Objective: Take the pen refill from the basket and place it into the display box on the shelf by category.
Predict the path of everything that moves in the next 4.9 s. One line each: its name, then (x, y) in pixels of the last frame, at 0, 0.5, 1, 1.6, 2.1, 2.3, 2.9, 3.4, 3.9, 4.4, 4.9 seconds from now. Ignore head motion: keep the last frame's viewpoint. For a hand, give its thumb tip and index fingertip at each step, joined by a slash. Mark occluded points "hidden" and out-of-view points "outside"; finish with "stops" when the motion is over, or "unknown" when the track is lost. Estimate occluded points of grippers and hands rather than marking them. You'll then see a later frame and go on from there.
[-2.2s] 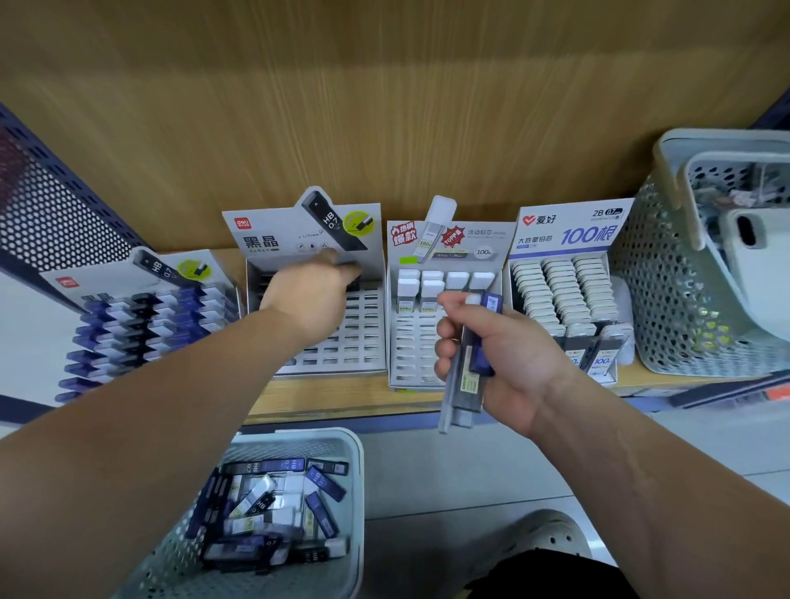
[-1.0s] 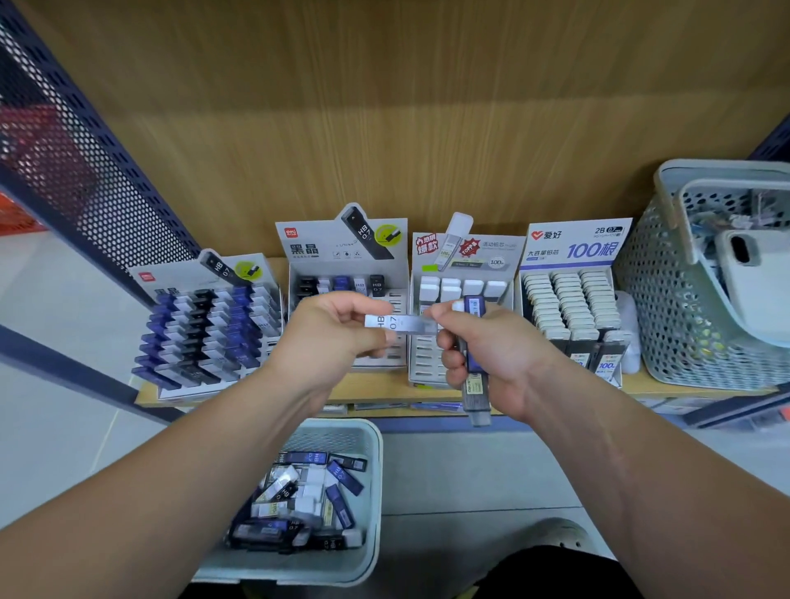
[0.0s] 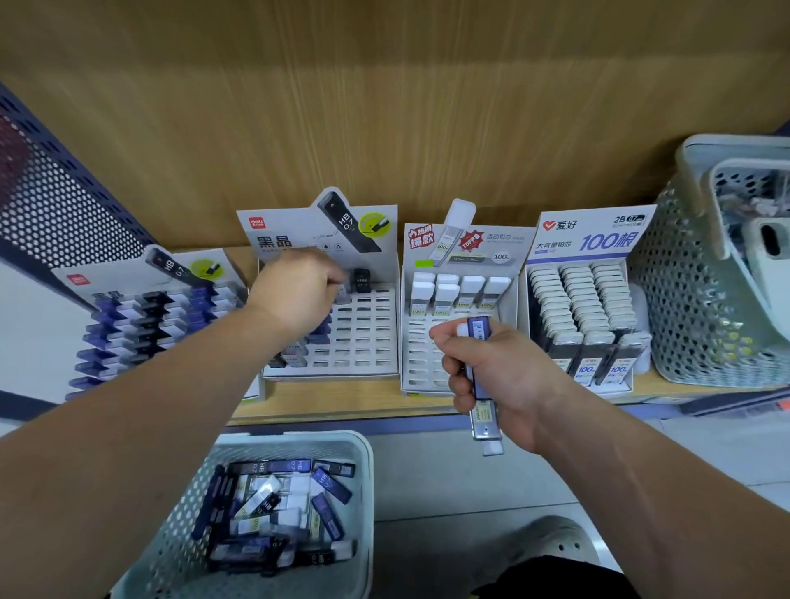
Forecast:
white-capped lead case with yellow label: (484, 413) (490, 416) (466, 366) (486, 366) (506, 362) (510, 346) (505, 374) (468, 288) (468, 298) (457, 298) (446, 298)
gray HB 0.7 lead case: hidden hidden hidden hidden (541, 422) (563, 420) (600, 431) (594, 409) (591, 405) (573, 365) (530, 354)
blue lead case: (480, 354) (486, 358) (492, 334) (520, 344) (557, 353) (570, 349) (588, 358) (610, 342) (610, 338) (602, 342) (566, 332)
left hand: (331, 284)/(335, 292) (337, 277)/(345, 273) (347, 282)/(347, 286) (487, 409)/(472, 409) (494, 393)/(488, 393) (495, 372)/(488, 370) (527, 356)/(542, 323) (475, 290)/(474, 286) (477, 290)/(469, 293) (466, 308)/(470, 277) (517, 379)/(511, 402)
right hand: (436, 339)/(432, 337) (443, 342)/(437, 342) (445, 303)/(434, 298) (472, 312)/(464, 292) (516, 306)/(498, 329) (533, 297)/(524, 324) (527, 345)/(535, 346) (566, 313)/(556, 324) (568, 303)/(558, 318) (574, 293)/(577, 287) (539, 298)/(519, 301)

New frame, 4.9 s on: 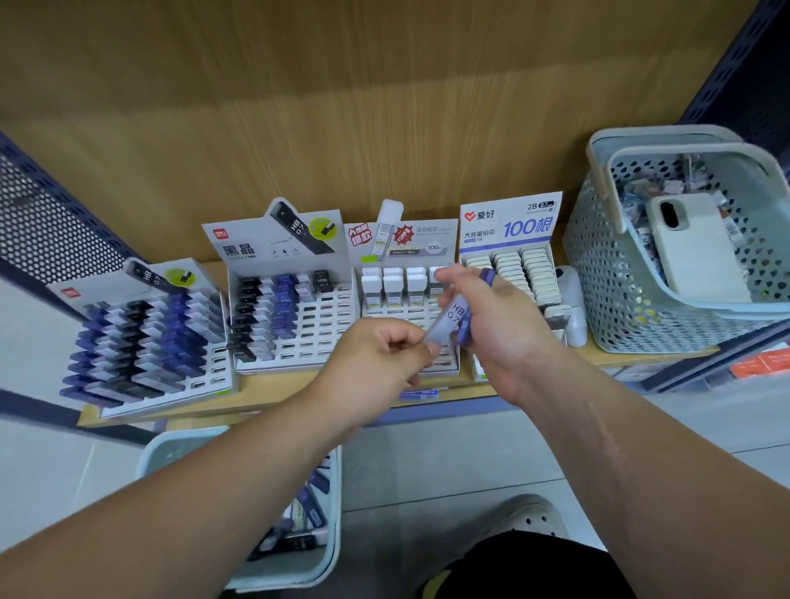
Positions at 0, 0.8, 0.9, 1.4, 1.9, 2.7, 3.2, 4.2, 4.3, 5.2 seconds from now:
gray HB 0.7 lead case: (446, 324) (158, 352) (165, 325) (185, 333) (200, 335) (196, 324) (198, 335) stops
blue lead case: (475, 303) (373, 293) (360, 291) (298, 285) (299, 297) (298, 310) (288, 347) (287, 336) (288, 337) (294, 335)
left hand: (434, 345)/(429, 365) (159, 361)/(156, 322) (146, 308)/(161, 299) (172, 324)/(160, 322) (183, 317)/(183, 325) (194, 324)/(182, 320) (179, 357)/(177, 316) (183, 370)/(180, 312) (184, 372)/(180, 311) (72, 537)/(82, 491)
right hand: (450, 275)/(434, 279) (139, 297)/(152, 330) (168, 276)/(179, 322) (260, 246)/(256, 292) (278, 275)/(238, 290) (287, 307)/(286, 300) (286, 347)/(282, 339) (284, 329)/(275, 332) (284, 331)/(277, 334) (282, 520)/(298, 497)

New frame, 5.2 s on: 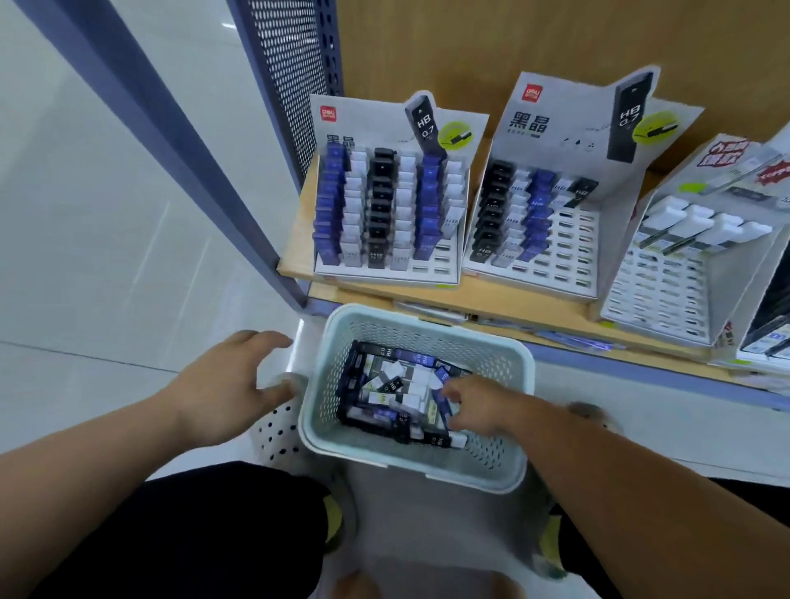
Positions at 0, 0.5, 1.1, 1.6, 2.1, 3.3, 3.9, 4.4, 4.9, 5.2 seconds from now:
left hand: (298, 386)/(290, 342) (307, 406)/(307, 385) (306, 386)/(313, 398) (308, 386)/(321, 388) (309, 386)/(319, 389) (311, 383)/(313, 385) (311, 384)/(312, 385) (312, 383)/(315, 381) (315, 390)/(316, 390) (314, 392)/(315, 392)
right hand: (448, 422)/(452, 404) (403, 416)/(419, 425) (380, 415)/(397, 417) (378, 389)/(375, 376) (389, 445)/(375, 367) (383, 438)/(387, 409) (363, 415)/(366, 402) (344, 438)/(357, 407) (353, 445)/(360, 415) (367, 447)/(368, 401)

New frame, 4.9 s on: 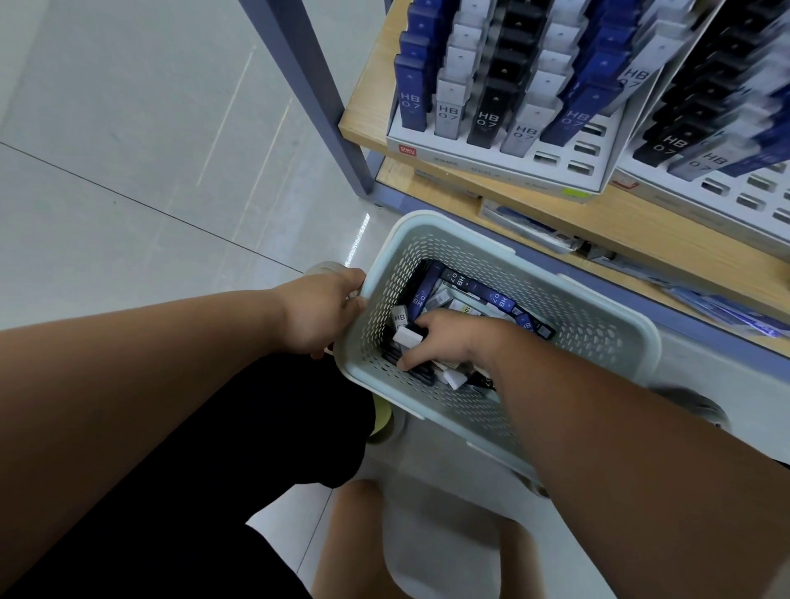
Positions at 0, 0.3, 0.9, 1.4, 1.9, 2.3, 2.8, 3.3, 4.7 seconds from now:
light blue perforated basket of refills: (495, 346) (495, 346) (494, 347) (491, 350) (490, 352) (490, 355) (488, 356) (477, 348) (477, 348)
bunch of assorted lead cases: (426, 348) (430, 352) (441, 361) (453, 369) (457, 369) (458, 370) (471, 356) (539, 319) outside
blue lead case: hidden hidden hidden hidden hidden hidden hidden (503, 304) outside
left hand: (364, 296)/(367, 296) (363, 298)/(364, 297) (364, 298)/(365, 297) (364, 298)/(366, 295) (366, 296)/(365, 294) (368, 296)/(365, 299) (369, 294)/(361, 299) (492, 286)/(490, 285) outside
right hand: (396, 365)/(410, 332) (411, 371)/(422, 319) (422, 392)/(422, 358) (436, 401)/(431, 370) (430, 394)/(438, 350) (439, 396)/(435, 371) (436, 361)/(443, 329) (488, 299)/(494, 251) outside

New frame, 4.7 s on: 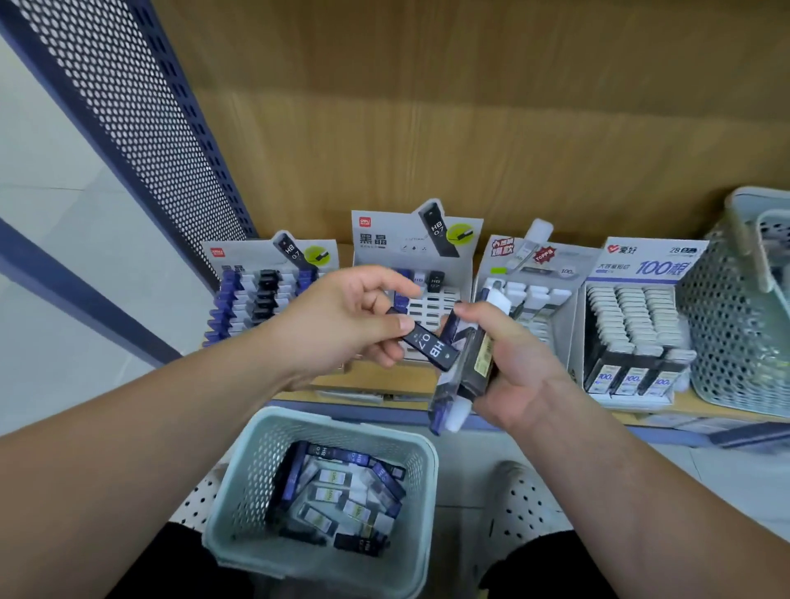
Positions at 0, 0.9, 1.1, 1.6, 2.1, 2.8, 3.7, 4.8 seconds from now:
bunch of assorted lead cases: (469, 361) (565, 368) (544, 371) (547, 364) (570, 371) (583, 364) (568, 352) (552, 367)
black HB 0.7 lead case: (425, 341) (401, 361) (440, 338) (516, 321) (445, 302) (440, 284) stops
blue lead case: (449, 331) (536, 340) (517, 352) (521, 350) (543, 355) (560, 345) (545, 336) (511, 370)
left hand: (407, 325)/(416, 299) (375, 370)/(395, 357) (413, 349)/(430, 314) (496, 335)/(529, 280) (436, 292)/(440, 286) (427, 277)/(430, 272) (552, 325)/(545, 324) (508, 390)/(532, 340)
right hand: (444, 313)/(433, 313) (530, 314)/(526, 305) (515, 327)/(510, 317) (520, 325)/(505, 316) (540, 335)/(531, 322) (555, 325)/(552, 312) (545, 313)/(542, 306) (522, 333)/(521, 333)

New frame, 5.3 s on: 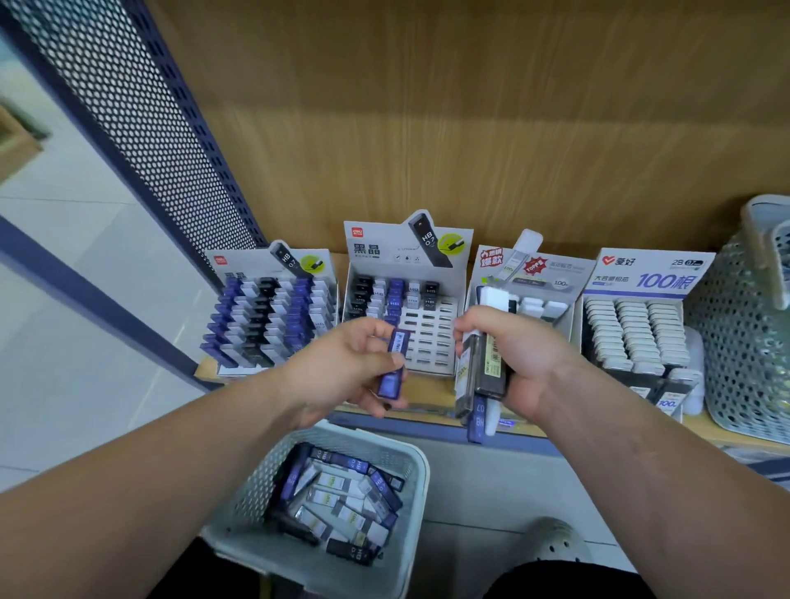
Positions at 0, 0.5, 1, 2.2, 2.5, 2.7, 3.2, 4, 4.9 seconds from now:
bunch of assorted lead cases: (483, 366) (477, 370) (489, 374) (515, 378) (515, 378) (515, 377) (515, 366) (565, 369) (644, 386)
blue lead case: (394, 364) (384, 330) (371, 352) (381, 345) (388, 346) (388, 349) (396, 350) (414, 354) hidden
white-capped lead case with yellow label: (467, 374) (461, 379) (472, 387) (497, 390) (497, 390) (499, 389) (495, 377) (532, 370) (540, 332)
left hand: (403, 357)/(404, 348) (375, 336)/(384, 335) (380, 332)/(371, 309) (371, 340)/(382, 330) (378, 343)/(390, 337) (378, 349)/(389, 343) (455, 341)/(455, 362) (544, 360)/(539, 326) (534, 313)/(545, 299)
right hand: (450, 334)/(453, 332) (444, 336)/(447, 340) (456, 342)/(457, 337) (483, 347)/(486, 337) (483, 346)/(487, 336) (482, 343)/(486, 333) (489, 327)/(494, 324) (552, 290)/(532, 316) (629, 310)/(640, 336)

